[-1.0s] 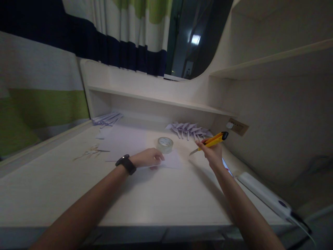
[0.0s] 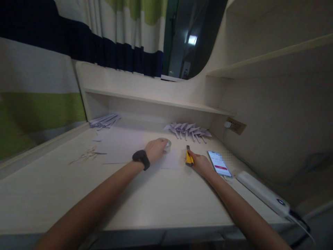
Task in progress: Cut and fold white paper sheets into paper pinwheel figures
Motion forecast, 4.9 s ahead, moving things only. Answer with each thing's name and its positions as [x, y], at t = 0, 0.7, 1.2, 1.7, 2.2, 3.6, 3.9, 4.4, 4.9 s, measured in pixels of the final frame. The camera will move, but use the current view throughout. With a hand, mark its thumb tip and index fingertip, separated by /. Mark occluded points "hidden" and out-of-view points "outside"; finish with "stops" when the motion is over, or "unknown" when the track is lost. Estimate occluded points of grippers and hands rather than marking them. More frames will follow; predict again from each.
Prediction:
roll of clear tape: [166, 145] [164, 140] [161, 139] stops
square white paper sheet: [166, 162] [166, 162] [166, 162] [162, 155] [160, 153] [175, 149] [170, 147] [167, 146] [172, 165]
left hand: [165, 150]/[167, 145] [163, 143]/[164, 141] [158, 163]/[158, 162] [159, 164]/[160, 163] [146, 158]/[151, 156] [166, 150]/[168, 147] [162, 145]/[162, 149] [166, 152]/[167, 150] unknown
right hand: [191, 161]/[188, 151] [194, 163]/[187, 152] [192, 161]/[185, 152] [173, 159]/[167, 155] [176, 157]/[175, 157] [181, 145]/[184, 152] [180, 146]/[184, 151] [185, 142]/[181, 143] [176, 150]/[179, 151]

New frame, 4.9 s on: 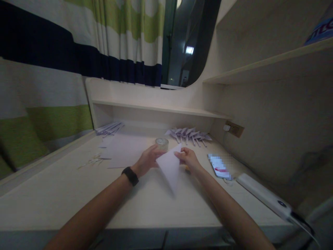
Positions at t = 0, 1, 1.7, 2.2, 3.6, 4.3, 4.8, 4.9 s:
square white paper sheet: [171, 167] [162, 173] [153, 155] [173, 179] [170, 167] [159, 157] [164, 155] [163, 153]
right hand: [175, 153]/[178, 155] [169, 164]/[168, 166] [179, 161]/[178, 163] [177, 173]/[178, 175] [174, 162]/[174, 164] [172, 167]/[170, 151] [165, 164]/[167, 151] [165, 165]/[166, 151]

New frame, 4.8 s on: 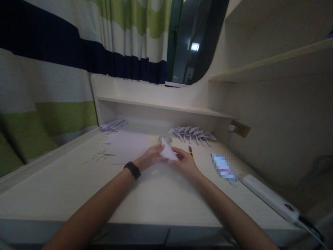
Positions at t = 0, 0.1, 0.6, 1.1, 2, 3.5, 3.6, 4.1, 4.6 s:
square white paper sheet: [168, 153] [167, 151] [167, 147] [168, 153] [167, 157] [173, 151] [173, 151] [174, 142] [174, 142]
right hand: [169, 162]/[171, 149] [169, 163]/[170, 150] [169, 161]/[172, 147] [175, 154]/[174, 149] [184, 163]/[179, 155] [189, 153]/[187, 150] [189, 153]/[186, 151] [190, 147]/[188, 149] [190, 146]/[190, 148]

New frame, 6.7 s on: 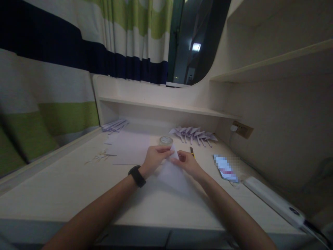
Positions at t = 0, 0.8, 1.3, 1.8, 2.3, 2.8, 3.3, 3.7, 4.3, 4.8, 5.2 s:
square white paper sheet: [171, 172] [172, 140] [170, 146] [170, 145] [170, 145] [170, 145] [171, 146] [170, 146] [169, 145] [167, 144] [169, 146]
left hand: [174, 152]/[173, 148] [176, 125]/[176, 121] [175, 127]/[175, 124] [176, 128]/[176, 124] [176, 129]/[176, 125] [176, 129]/[177, 126] [176, 129]/[177, 126] [176, 129]/[176, 125] [174, 127]/[174, 124] [172, 126]/[171, 123] [171, 127]/[170, 126]
right hand: [171, 159]/[171, 158] [178, 122]/[177, 120] [179, 123]/[178, 123] [178, 124]/[178, 123] [178, 123]/[178, 123] [179, 123]/[179, 124] [178, 123]/[179, 124] [176, 125]/[176, 126] [173, 127]/[174, 129] [170, 131]/[172, 133] [171, 134]/[173, 137]

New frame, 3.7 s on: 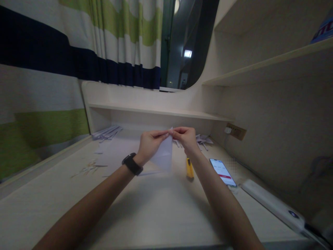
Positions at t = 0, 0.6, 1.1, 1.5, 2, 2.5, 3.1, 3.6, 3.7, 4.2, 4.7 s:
square white paper sheet: [164, 153] [163, 152] [162, 151] [163, 154] [166, 162] [164, 161] [161, 160] [159, 158] [158, 157] [153, 163] [150, 164]
left hand: [169, 135]/[170, 131] [168, 133]/[167, 130] [165, 131]/[164, 128] [165, 133]/[164, 132] [165, 150]/[164, 152] [163, 150]/[162, 153] [160, 148]/[159, 149] [156, 146]/[155, 147] [156, 145]/[155, 147] [155, 145]/[155, 148] [154, 145]/[151, 150]
right hand: [169, 130]/[170, 132] [166, 133]/[168, 134] [164, 137]/[166, 139] [165, 140]/[167, 143] [168, 151]/[170, 157] [167, 153]/[168, 159] [165, 155]/[167, 160] [163, 157]/[166, 161] [162, 158]/[165, 163] [159, 166]/[163, 169] [159, 171]/[163, 174]

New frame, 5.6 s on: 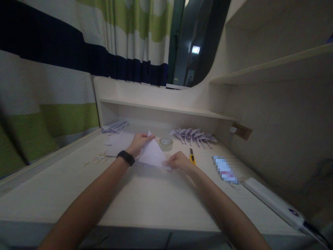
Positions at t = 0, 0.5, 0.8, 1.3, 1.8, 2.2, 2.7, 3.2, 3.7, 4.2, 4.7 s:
square white paper sheet: [153, 153] [152, 153] [151, 152] [157, 148] [157, 146] [159, 146] [157, 144] [158, 144] [158, 158] [155, 165] [153, 165]
left hand: [156, 137]/[154, 141] [156, 136]/[154, 140] [154, 134]/[153, 139] [158, 151]/[159, 141] [158, 152]/[160, 141] [159, 152]/[160, 140] [158, 150]/[159, 139] [159, 150]/[160, 141] [166, 145]/[168, 139] [164, 158]/[165, 161] [159, 155]/[159, 158]
right hand: [163, 164]/[167, 168] [162, 166]/[168, 170] [162, 164]/[166, 168] [165, 160]/[171, 164] [167, 160]/[169, 164] [166, 162]/[169, 164] [168, 160]/[169, 163] [169, 156]/[168, 157] [168, 157]/[169, 159] [166, 163]/[166, 164] [169, 163]/[168, 164]

